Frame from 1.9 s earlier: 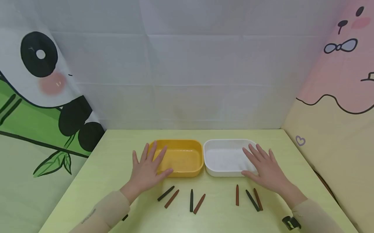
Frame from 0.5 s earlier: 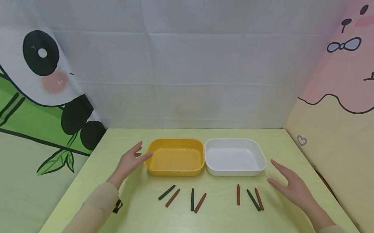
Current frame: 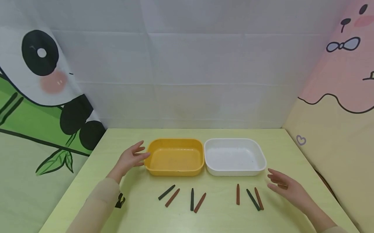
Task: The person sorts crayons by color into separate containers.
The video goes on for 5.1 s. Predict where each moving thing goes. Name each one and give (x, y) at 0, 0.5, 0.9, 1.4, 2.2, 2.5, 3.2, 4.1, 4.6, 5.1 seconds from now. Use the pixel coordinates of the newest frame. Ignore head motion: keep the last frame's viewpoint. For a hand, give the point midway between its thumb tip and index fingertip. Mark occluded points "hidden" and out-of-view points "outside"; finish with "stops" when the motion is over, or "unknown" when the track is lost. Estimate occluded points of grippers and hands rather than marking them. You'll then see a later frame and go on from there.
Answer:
reddish-brown crayon: (259, 199) (259, 199) (259, 199) (259, 199) (259, 198) (260, 198) (264, 191) (257, 171) (240, 163) (221, 160)
right hand: (262, 176) (259, 184) (256, 188) (252, 192) (250, 192) (251, 192) (255, 186) (248, 164) (232, 158) (214, 154)

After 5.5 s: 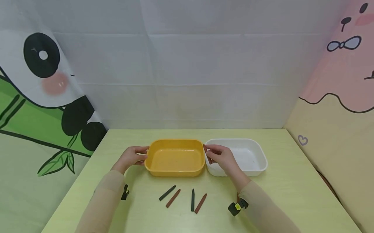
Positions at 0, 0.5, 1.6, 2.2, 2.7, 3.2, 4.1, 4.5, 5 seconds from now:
reddish-brown crayon: (208, 155) (197, 148) (177, 153) (176, 156) (173, 163) stops
right hand: (200, 149) (189, 143) (171, 148) (171, 152) (170, 150) (173, 149) (204, 155) (219, 160) (233, 168)

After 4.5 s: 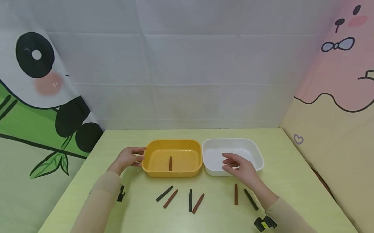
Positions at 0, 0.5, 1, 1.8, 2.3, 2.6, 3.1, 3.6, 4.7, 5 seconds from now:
reddish-brown crayon: (236, 194) (236, 194) (236, 194) (236, 194) (235, 194) (234, 193) (231, 194) (227, 190) (212, 176) (207, 169)
right hand: (217, 160) (232, 168) (232, 183) (231, 188) (229, 189) (227, 190) (224, 192) (220, 188) (205, 173) (199, 166)

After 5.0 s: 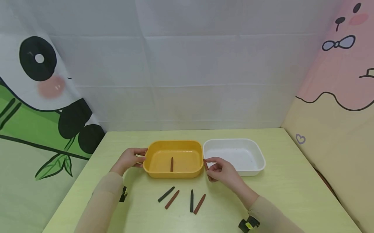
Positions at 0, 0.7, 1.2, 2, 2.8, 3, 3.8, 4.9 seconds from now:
reddish-brown crayon: (207, 170) (192, 156) (181, 153) (178, 158) (174, 166) stops
right hand: (200, 166) (186, 154) (175, 149) (172, 155) (174, 153) (176, 154) (186, 161) (192, 185)

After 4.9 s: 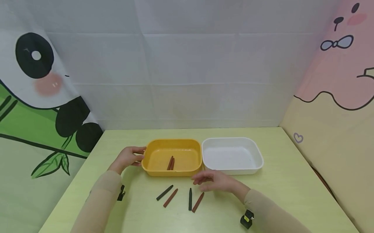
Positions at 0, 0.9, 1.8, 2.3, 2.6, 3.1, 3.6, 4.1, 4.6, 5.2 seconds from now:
reddish-brown crayon: (198, 203) (198, 203) (199, 202) (201, 200) (200, 194) (196, 182) (193, 164) (188, 154) (186, 150) (186, 154)
right hand: (191, 183) (193, 196) (193, 201) (195, 199) (195, 194) (192, 180) (187, 164) (183, 154) (181, 150) (181, 153)

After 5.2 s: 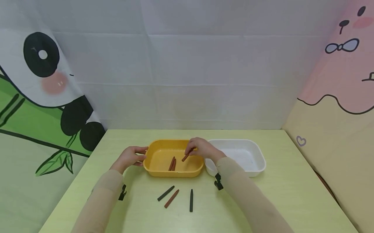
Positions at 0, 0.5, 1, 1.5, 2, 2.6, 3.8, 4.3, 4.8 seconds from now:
reddish-brown crayon: (188, 155) (193, 167) stops
right hand: (182, 154) (182, 155) (181, 155) (179, 158) (174, 163) (168, 181) (165, 202) stops

